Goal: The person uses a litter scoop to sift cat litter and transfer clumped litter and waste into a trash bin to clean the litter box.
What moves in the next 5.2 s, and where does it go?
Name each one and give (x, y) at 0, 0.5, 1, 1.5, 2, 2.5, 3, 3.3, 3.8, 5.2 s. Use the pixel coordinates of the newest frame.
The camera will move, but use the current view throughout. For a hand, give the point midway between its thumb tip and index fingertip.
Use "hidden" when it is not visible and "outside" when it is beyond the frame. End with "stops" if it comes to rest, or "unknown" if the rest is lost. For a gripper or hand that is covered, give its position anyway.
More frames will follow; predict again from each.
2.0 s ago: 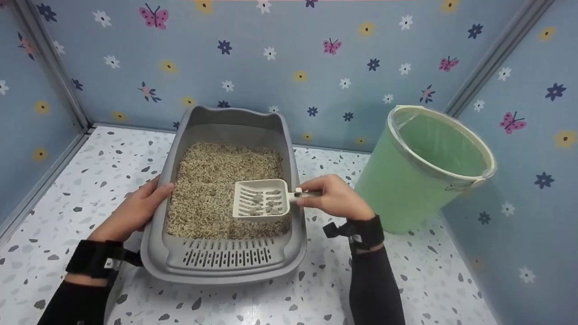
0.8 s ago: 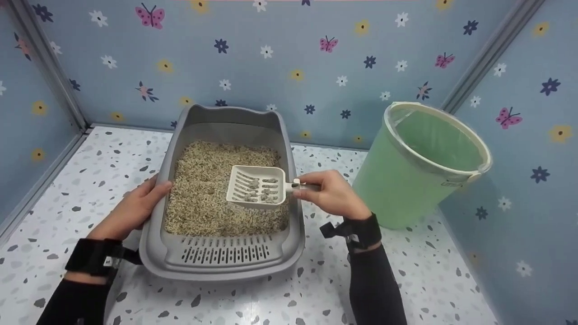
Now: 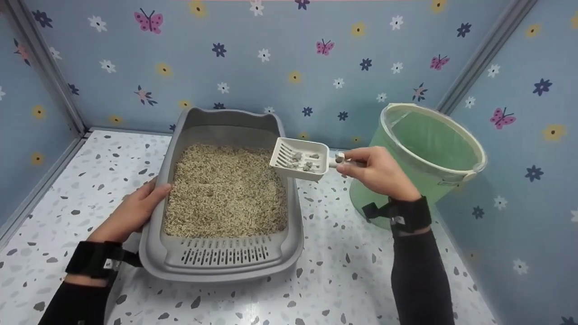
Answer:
white slotted litter scoop: (305, 160) (344, 135) (389, 116) (422, 118) (425, 127) (421, 132) (419, 132) (423, 126) (415, 106) (250, 170)
bunch of gray litter clumps: (303, 163) (343, 137) (388, 116) (420, 121) (417, 136) (415, 143) hidden hidden hidden hidden
right hand: (331, 165) (367, 143) (408, 128) (438, 130) (441, 138) (440, 140) (439, 141) (441, 136) (432, 121) (264, 175)

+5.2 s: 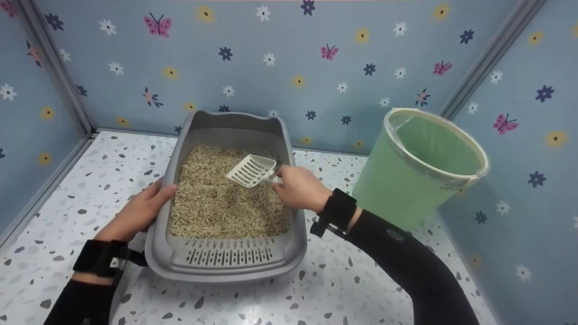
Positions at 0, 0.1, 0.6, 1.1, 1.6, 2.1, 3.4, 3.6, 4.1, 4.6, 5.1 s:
white slotted litter scoop: (255, 172) (252, 172) (237, 185) (231, 188) (233, 193) (253, 195) stops
gray plastic litter box: (230, 197) (230, 197) (230, 197) (230, 197) (230, 197) (230, 197) (230, 196) (230, 197) (238, 198) (240, 199) (243, 199)
left hand: (165, 174) (166, 174) (166, 174) (166, 173) (166, 173) (165, 174) (167, 191) (168, 196) (175, 185) (163, 203) (163, 194)
right hand: (268, 177) (265, 179) (253, 189) (249, 199) (248, 207) (264, 164) (288, 173) (290, 174) (303, 185) (305, 172) (311, 176)

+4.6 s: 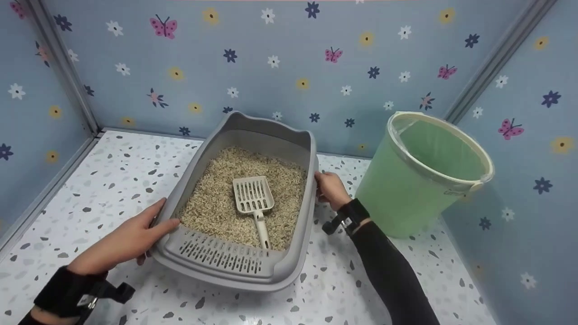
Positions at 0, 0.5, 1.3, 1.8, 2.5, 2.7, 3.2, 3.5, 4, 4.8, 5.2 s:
gray plastic litter box: (242, 200) (245, 200) (247, 203) (248, 203) (247, 202) (247, 202) (251, 199) stops
left hand: (166, 203) (166, 194) (163, 209) (162, 197) (159, 205) (161, 200) (161, 182) (162, 198) (159, 190) (157, 203) (155, 192)
right hand: (308, 174) (313, 178) (327, 177) (333, 188) (338, 186) (339, 189) (341, 201) unknown

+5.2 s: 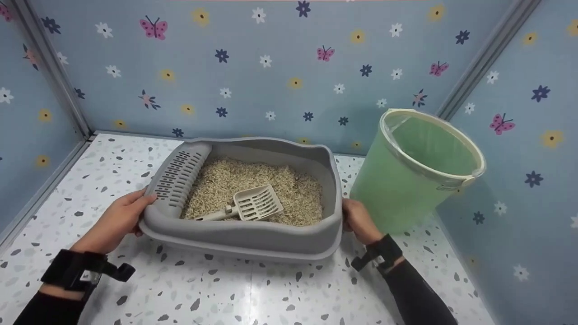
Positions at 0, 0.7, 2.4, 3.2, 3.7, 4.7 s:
gray plastic litter box: (247, 198) (246, 199) (253, 202) (256, 203) stops
left hand: (150, 188) (152, 201) (174, 183) (181, 176) (184, 186) (192, 186)
right hand: (333, 202) (328, 186) (335, 188) (327, 195) (320, 195) (313, 194)

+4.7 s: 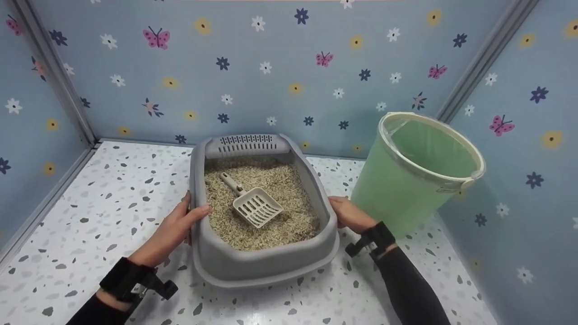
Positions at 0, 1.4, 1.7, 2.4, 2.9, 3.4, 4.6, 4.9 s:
white slotted litter scoop: (254, 205) (254, 205) (254, 205) (254, 205) (253, 210) (262, 216) (250, 169) (237, 166)
right hand: (314, 200) (319, 216) (321, 215) (256, 180) (236, 196) (250, 197) (264, 157) (257, 160)

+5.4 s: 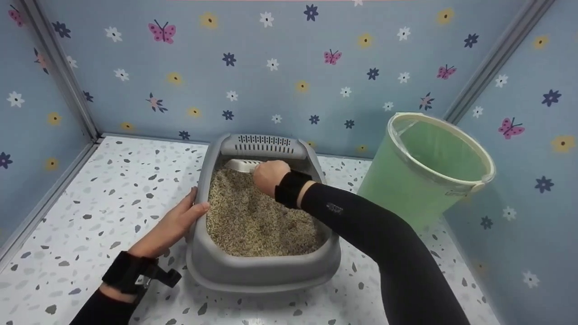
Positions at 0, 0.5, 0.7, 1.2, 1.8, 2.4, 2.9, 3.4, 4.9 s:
white slotted litter scoop: (245, 166) (238, 161) (235, 163) (237, 180) (262, 186) (247, 170) (262, 166) (279, 166) (306, 184)
right hand: (259, 175) (247, 173) (245, 175) (254, 179) (277, 167) (261, 162) (277, 172) (289, 169) (296, 162)

